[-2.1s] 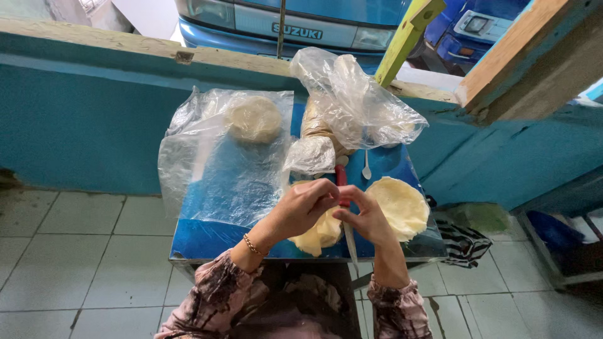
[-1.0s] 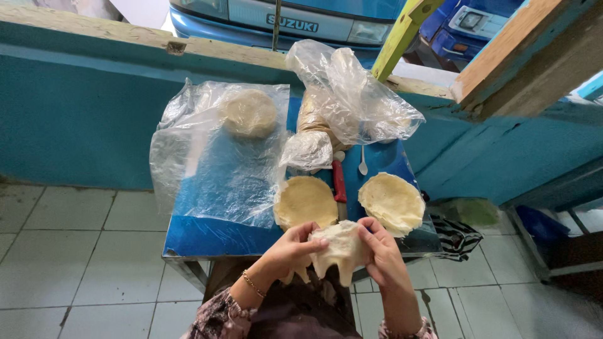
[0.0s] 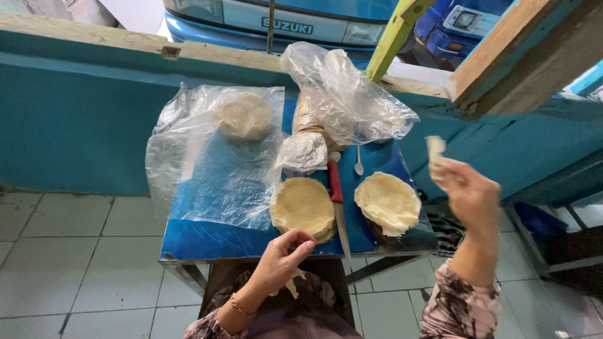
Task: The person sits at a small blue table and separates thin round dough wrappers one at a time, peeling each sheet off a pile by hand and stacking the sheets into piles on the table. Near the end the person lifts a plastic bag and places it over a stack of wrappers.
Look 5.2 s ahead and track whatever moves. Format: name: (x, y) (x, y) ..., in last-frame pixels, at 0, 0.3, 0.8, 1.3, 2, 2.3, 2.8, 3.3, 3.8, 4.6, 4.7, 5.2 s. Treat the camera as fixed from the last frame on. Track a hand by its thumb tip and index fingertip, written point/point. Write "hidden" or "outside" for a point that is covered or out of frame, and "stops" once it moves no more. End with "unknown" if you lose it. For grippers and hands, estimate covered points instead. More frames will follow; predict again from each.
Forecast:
thin round dough wrapper: (436, 160) (389, 195) (386, 199) (383, 200) (387, 198) (385, 200) (387, 199) (387, 199) (387, 199) (387, 199) (387, 199) hidden
thin round dough wrapper: (290, 284) (287, 285) (288, 288) (281, 293) (282, 287) (278, 289) (277, 288) (285, 287) (352, 249) (336, 256) (335, 256) (399, 198)
left hand: (311, 244)/(312, 246) (306, 246)/(308, 248) (307, 244)/(309, 246) (310, 247)/(310, 250) (309, 242)/(310, 243) (307, 244)/(308, 244) (307, 242)/(308, 243) (323, 239)/(323, 239) (336, 218)/(343, 214) (308, 238)/(313, 236) (309, 242)/(315, 238) (383, 184)/(391, 171)
right hand: (442, 171)/(441, 161) (378, 214)/(379, 203) (415, 201)/(415, 197) (403, 205)/(413, 208) (398, 222)/(397, 210) (402, 223)/(403, 216) (410, 226)/(405, 215) (371, 224)/(372, 191) (359, 226)/(353, 230) (367, 242)/(355, 238) (369, 242)/(355, 238) (429, 183)/(425, 182)

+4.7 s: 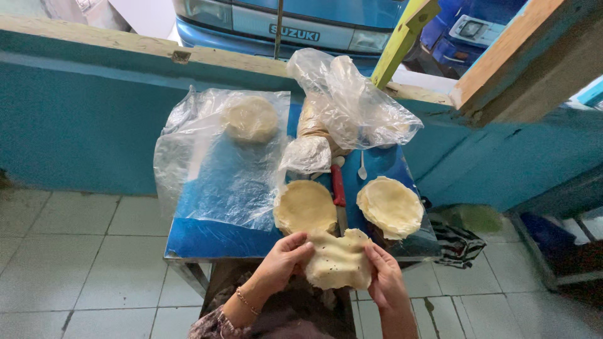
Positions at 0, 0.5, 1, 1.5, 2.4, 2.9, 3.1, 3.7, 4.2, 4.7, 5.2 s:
thin round dough wrapper: (337, 260) (402, 203) (394, 203) stops
thin round dough wrapper: (305, 206) (305, 206) (305, 206) (305, 206) (305, 206) (305, 206) (305, 206) (303, 207) (316, 197) (367, 175) (305, 237)
left hand: (311, 245)/(318, 241) (386, 189)/(394, 176) (376, 192)/(380, 184) (381, 213)/(383, 200) (370, 196)/(369, 180) (301, 229)/(303, 221) (294, 230)/(297, 225) (294, 219)/(293, 212) (300, 233)/(302, 218) (304, 231)/(305, 218) (292, 250)/(302, 246)
right hand: (371, 247)/(358, 242) (432, 189)/(428, 188) (411, 194)/(419, 192) (408, 196)/(420, 193) (415, 197)/(424, 194) (369, 233)/(374, 221) (325, 232)/(321, 223) (309, 209)/(311, 204) (335, 189)/(332, 190) (376, 170)/(374, 170) (303, 263)/(310, 255)

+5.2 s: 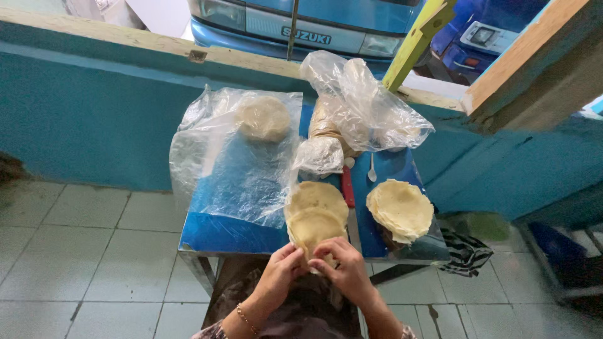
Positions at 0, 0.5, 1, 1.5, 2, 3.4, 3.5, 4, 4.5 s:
thin round dough wrapper: (315, 235) (317, 237) (343, 228) (356, 231) (453, 186) (399, 207) stops
thin round dough wrapper: hidden hidden (306, 231) (293, 238) (285, 236) (300, 244) (309, 237) (311, 241) (315, 250)
left hand: (300, 249)/(310, 246) (309, 249)/(313, 248) (290, 235)/(296, 236) (268, 228)/(274, 228) (269, 229)/(275, 225) (297, 238)/(303, 231) (307, 239)/(313, 232) (311, 247)/(311, 240) (311, 249)/(311, 245)
right hand: (311, 261)/(318, 254) (322, 239)/(321, 234) (362, 210)/(355, 214) (384, 209)/(375, 208) (457, 169)/(454, 170) (363, 230)/(364, 224) (327, 245)/(333, 235) (319, 251)/(320, 247) (334, 241)/(322, 237)

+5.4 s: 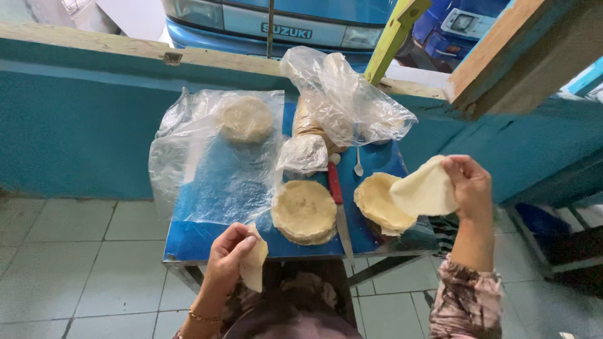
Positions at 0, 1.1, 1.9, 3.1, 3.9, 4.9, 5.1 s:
thin round dough wrapper: (426, 189) (385, 200) stops
thin round dough wrapper: (253, 259) (258, 259) (267, 258) (286, 260) (288, 258) (374, 217) (388, 209)
left hand: (252, 239)/(254, 238) (258, 241)/(260, 241) (265, 244)/(268, 244) (288, 248)/(288, 249) (288, 246)/(289, 247) (377, 205)/(379, 203) (382, 183)/(381, 184)
right hand: (443, 163)/(441, 163) (398, 206)/(398, 200) (415, 183)/(423, 179) (388, 217)/(394, 191) (373, 211)/(374, 196) (415, 198)/(404, 180) (419, 200)/(397, 191)

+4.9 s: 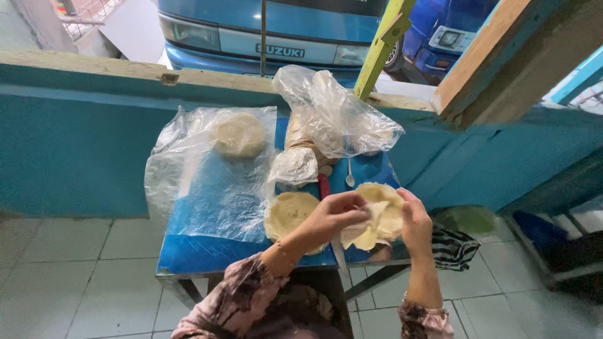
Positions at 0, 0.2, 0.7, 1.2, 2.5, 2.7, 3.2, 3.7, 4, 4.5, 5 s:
thin round dough wrapper: (366, 226) (380, 219) (355, 240) (358, 261) (379, 211) stops
thin round dough wrapper: (292, 217) (292, 217) (292, 217) (292, 217) (292, 217) (292, 217) (292, 217) (293, 217) (295, 215) (317, 192) (344, 229)
left hand: (368, 215)/(371, 213) (373, 192)/(372, 193) (349, 217)/(349, 218) (338, 244)/(343, 242) (373, 218)/(378, 203) (372, 214)/(369, 193) (278, 239)/(278, 231) (282, 254)/(284, 248) (291, 250)/(291, 238) (290, 250)/(292, 238) (306, 234)/(307, 218)
right hand: (407, 207)/(397, 190) (412, 209)/(390, 201) (388, 234)/(374, 226) (385, 242)/(377, 242) (376, 201)/(376, 185) (383, 202)/(395, 181) (303, 244)/(304, 237) (307, 219)/(309, 218) (313, 208)/(316, 205) (341, 171)/(344, 168) (353, 191)/(349, 188)

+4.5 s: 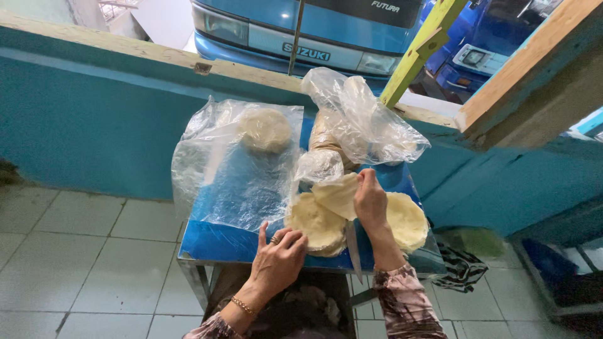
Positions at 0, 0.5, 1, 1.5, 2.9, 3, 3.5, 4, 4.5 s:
thin round dough wrapper: (337, 195) (362, 235) (347, 267) (407, 198) (398, 221) stops
thin round dough wrapper: (315, 222) (315, 222) (315, 222) (315, 222) (315, 222) (315, 222) (313, 216) (315, 214) (311, 210)
left hand: (303, 250)/(305, 238) (320, 235)/(322, 219) (334, 251)/(339, 254) (396, 210)/(403, 211) (286, 243)/(288, 235) (286, 252)/(291, 242) (302, 257)/(307, 240) (306, 246)/(310, 228) (289, 232)/(302, 216)
right hand: (360, 177)/(363, 175) (371, 198)/(366, 195) (364, 253)/(359, 240) (434, 219)/(434, 211) (330, 246)/(331, 240) (317, 246)/(319, 240) (318, 228)/(320, 226) (333, 204)/(334, 203) (306, 219)/(312, 206)

